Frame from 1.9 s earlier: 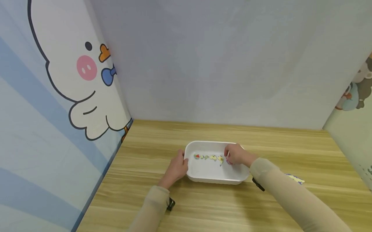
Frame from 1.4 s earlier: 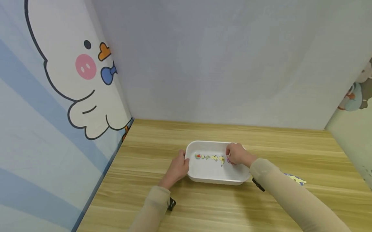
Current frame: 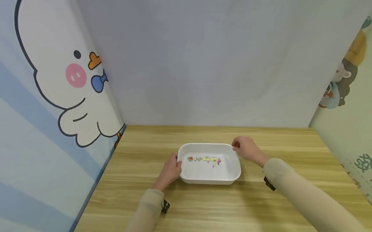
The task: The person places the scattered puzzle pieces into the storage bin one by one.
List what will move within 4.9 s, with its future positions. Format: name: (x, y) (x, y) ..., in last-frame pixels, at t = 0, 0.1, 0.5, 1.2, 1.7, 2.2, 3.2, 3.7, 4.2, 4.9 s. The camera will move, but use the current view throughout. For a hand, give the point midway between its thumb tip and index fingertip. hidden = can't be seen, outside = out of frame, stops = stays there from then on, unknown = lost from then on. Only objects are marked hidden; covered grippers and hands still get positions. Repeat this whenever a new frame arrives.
purple and blue puzzle piece: hidden hidden (282, 185) (282, 185) (280, 184) (280, 184) (279, 186) (271, 174) (259, 167) (241, 160)
right hand: (228, 146) (232, 145) (247, 150) (264, 167) (275, 180) (274, 181) (271, 183) (262, 171) (251, 164) (235, 157)

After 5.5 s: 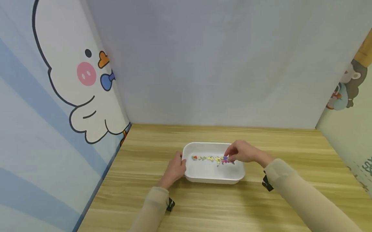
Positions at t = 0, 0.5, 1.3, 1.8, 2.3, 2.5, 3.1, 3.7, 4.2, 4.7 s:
purple and blue puzzle piece: (227, 160) (218, 162) (206, 168) (202, 170) (200, 173) stops
right hand: (222, 156) (213, 158) (202, 164) (198, 167) (199, 169) (199, 170) (198, 169) (215, 158) (242, 150) (269, 165)

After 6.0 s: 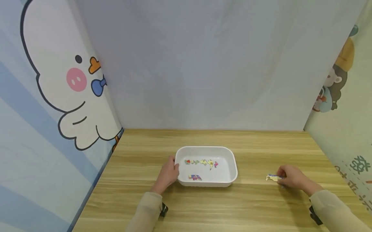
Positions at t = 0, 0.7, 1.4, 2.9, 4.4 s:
long yellow and blue puzzle piece: (276, 179) (276, 179) (258, 164) (230, 159) (215, 172)
right hand: (270, 175) (269, 173) (252, 159) (225, 152) (212, 165)

